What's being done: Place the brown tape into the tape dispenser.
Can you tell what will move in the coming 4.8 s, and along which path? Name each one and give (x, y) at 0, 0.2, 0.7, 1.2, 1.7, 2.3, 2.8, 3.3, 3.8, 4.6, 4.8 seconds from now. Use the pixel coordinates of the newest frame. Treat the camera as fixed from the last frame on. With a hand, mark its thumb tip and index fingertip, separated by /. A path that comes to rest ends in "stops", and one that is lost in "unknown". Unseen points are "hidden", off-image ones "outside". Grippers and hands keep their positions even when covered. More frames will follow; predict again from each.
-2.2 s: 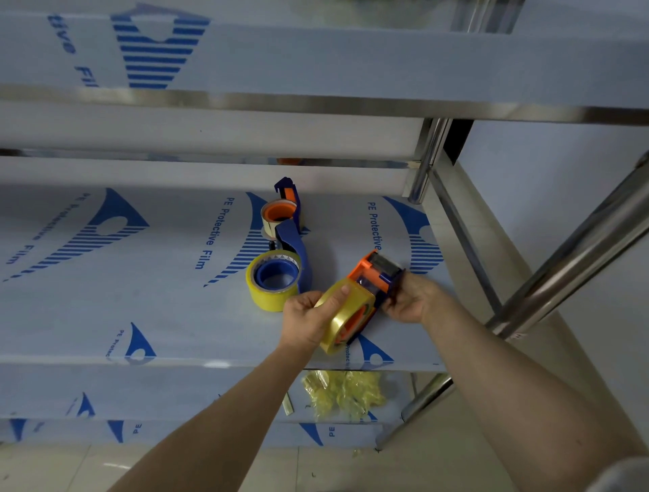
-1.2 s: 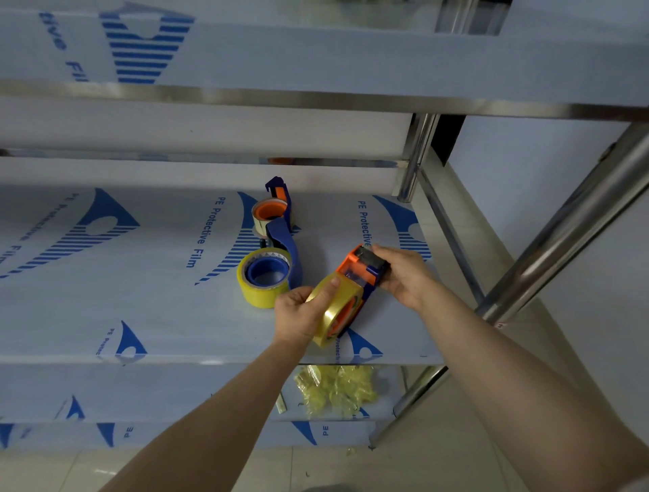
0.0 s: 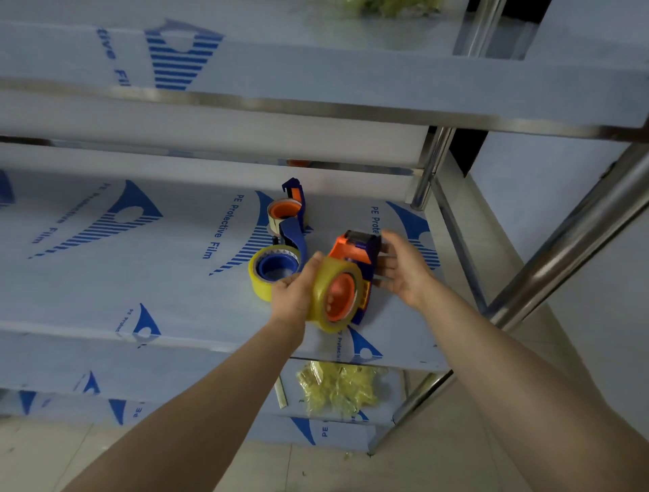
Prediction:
orange and navy dispenser with clear yellowish tape: (342, 285) (317, 266) (203, 269) outside outside outside outside outside outside stops
left hand: (321, 254)/(317, 273) (285, 236)/(293, 253) (139, 255)/(149, 272) outside outside outside outside outside outside outside outside
right hand: (376, 232)/(366, 247) (325, 243)/(324, 243) (197, 276)/(197, 271) outside outside outside outside outside outside outside outside

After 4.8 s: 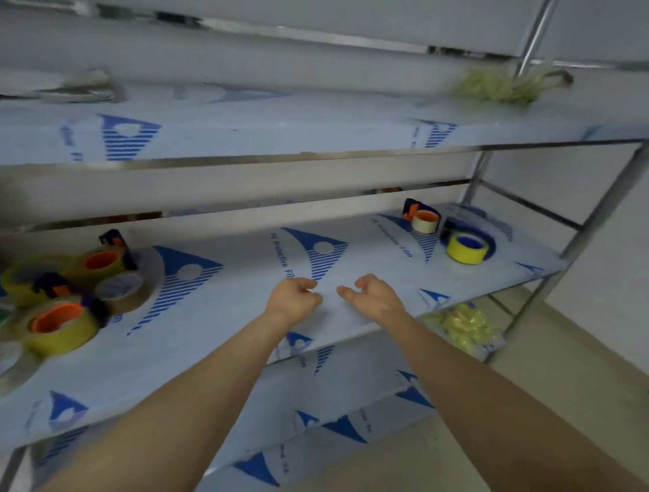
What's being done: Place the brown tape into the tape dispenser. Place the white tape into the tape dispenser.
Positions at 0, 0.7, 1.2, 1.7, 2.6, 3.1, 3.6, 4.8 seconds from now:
blue dispenser with yellow tape: (469, 246) (469, 246) (469, 246) (470, 246) (345, 283) (222, 296) (179, 269) (160, 265)
left hand: (320, 299)/(316, 284) (502, 279)/(491, 269) (468, 244)/(473, 239) (462, 243)/(468, 246) (338, 290)/(345, 297) (174, 347)/(194, 353) (113, 287)/(122, 305) (349, 255)/(347, 265)
right hand: (337, 285)/(356, 281) (542, 280)/(542, 283) (509, 237)/(506, 236) (473, 245)/(471, 243) (368, 280)/(363, 272) (245, 302)/(240, 287) (190, 263)/(195, 257) (386, 249)/(390, 248)

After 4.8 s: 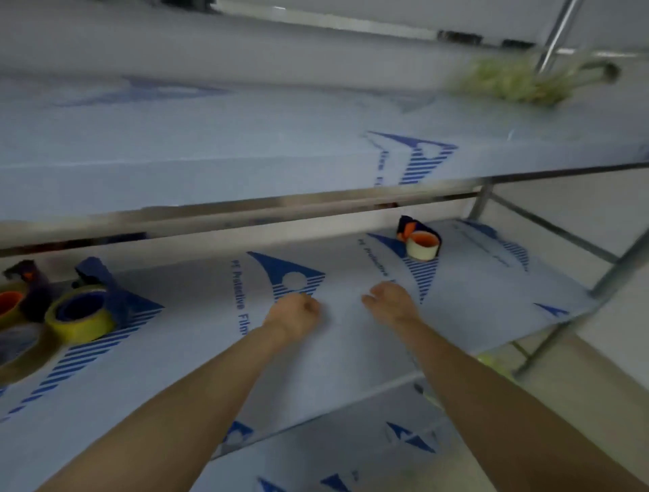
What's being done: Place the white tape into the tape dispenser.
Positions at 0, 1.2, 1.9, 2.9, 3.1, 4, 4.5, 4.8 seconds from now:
orange and navy tape dispenser: (417, 234) (426, 239) (512, 274) (521, 278) (526, 294) hidden hidden hidden
thin whitish tape roll: (422, 246) (432, 248) (532, 288) (531, 288) (539, 275) (380, 344) (146, 446) outside
left hand: (314, 305)/(313, 315) (446, 259)/(437, 249) (554, 294)/(537, 282) (556, 301)/(522, 266) (567, 284)/(528, 254) (375, 388)/(376, 399) outside outside
right hand: (364, 295)/(372, 290) (500, 253)/(498, 261) (531, 267)/(520, 265) (552, 270)/(532, 257) (552, 270)/(533, 260) (407, 372)/(375, 322) outside/(150, 393) outside

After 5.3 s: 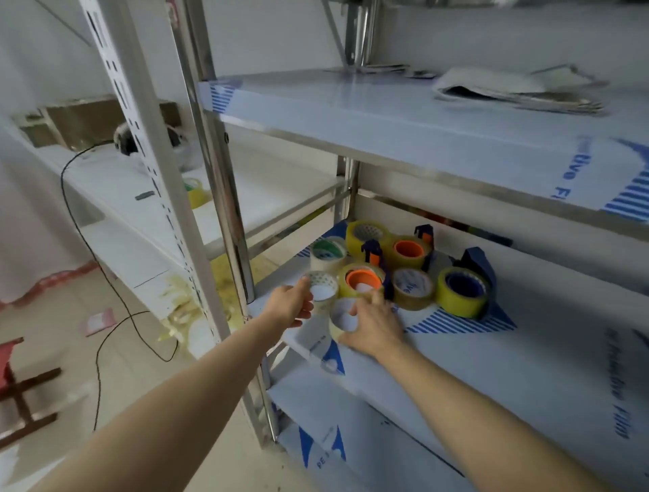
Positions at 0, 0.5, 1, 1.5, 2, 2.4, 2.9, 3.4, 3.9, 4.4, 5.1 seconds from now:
yellow tape roll: (367, 237) (367, 237) (360, 236) (362, 203) (450, 289) outside hidden hidden outside outside hidden
left hand: (307, 274)/(315, 298) (323, 248)/(320, 252) (321, 230)/(322, 225) (324, 228)/(326, 224) (397, 306)/(395, 307) outside unknown
right hand: (339, 334)/(357, 304) (351, 230)/(356, 229) (347, 237)/(355, 239) (345, 201)/(352, 205) (431, 296)/(448, 283) outside unknown

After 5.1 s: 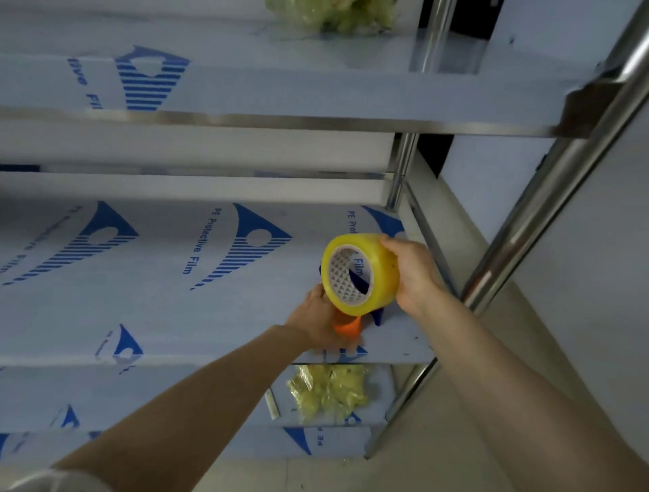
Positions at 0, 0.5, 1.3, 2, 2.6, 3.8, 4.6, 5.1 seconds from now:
orange and navy tape dispenser: (352, 320) (328, 311) (312, 293) (313, 261) (314, 262) (321, 257) (311, 258) (314, 260)
yellow tape roll: (360, 274) (332, 274) (310, 282) (315, 288) (315, 302) (317, 303) (310, 305) (311, 309)
left hand: (361, 349)/(349, 295) (326, 313)/(309, 268) (279, 277)/(300, 285) (319, 290)/(322, 276) (317, 300)/(320, 294) (320, 306)/(326, 297) (311, 275)/(297, 286) (319, 277)/(302, 289)
right hand: (377, 237)/(371, 240) (346, 262)/(345, 260) (335, 270)/(335, 269) (341, 274)/(335, 288) (320, 290)/(313, 293) (334, 259)/(332, 258) (314, 305)/(308, 296) (317, 287)/(310, 295)

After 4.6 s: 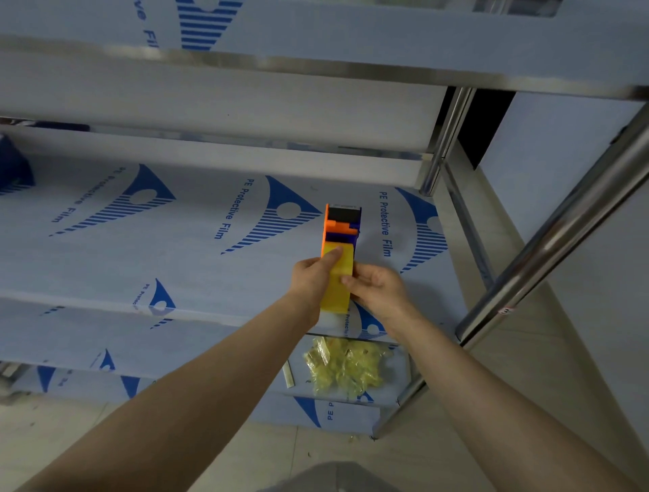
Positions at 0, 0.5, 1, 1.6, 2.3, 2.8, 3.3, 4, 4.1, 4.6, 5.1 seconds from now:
orange and navy tape dispenser: (342, 231) (345, 234) (339, 232) (337, 231) (333, 224) (330, 223) (332, 226) (336, 230) (335, 229) (336, 228) (341, 231)
left hand: (341, 247)/(325, 258) (349, 250)/(330, 262) (346, 257)/(336, 258) (345, 267)/(345, 259) (347, 281)/(346, 267) (350, 272)/(345, 264) (353, 275)/(348, 266) (349, 275)/(348, 265) (348, 274)/(347, 264) (351, 286)/(347, 264) (350, 272)/(342, 268)
right hand: (341, 277)/(335, 269) (346, 260)/(338, 268) (346, 244)/(343, 261) (339, 264)/(343, 266) (329, 260)/(319, 247) (325, 244)/(322, 244) (323, 263)/(329, 235) (337, 266)/(349, 256) (338, 262)/(341, 242) (338, 237)/(343, 236) (351, 227)/(354, 231)

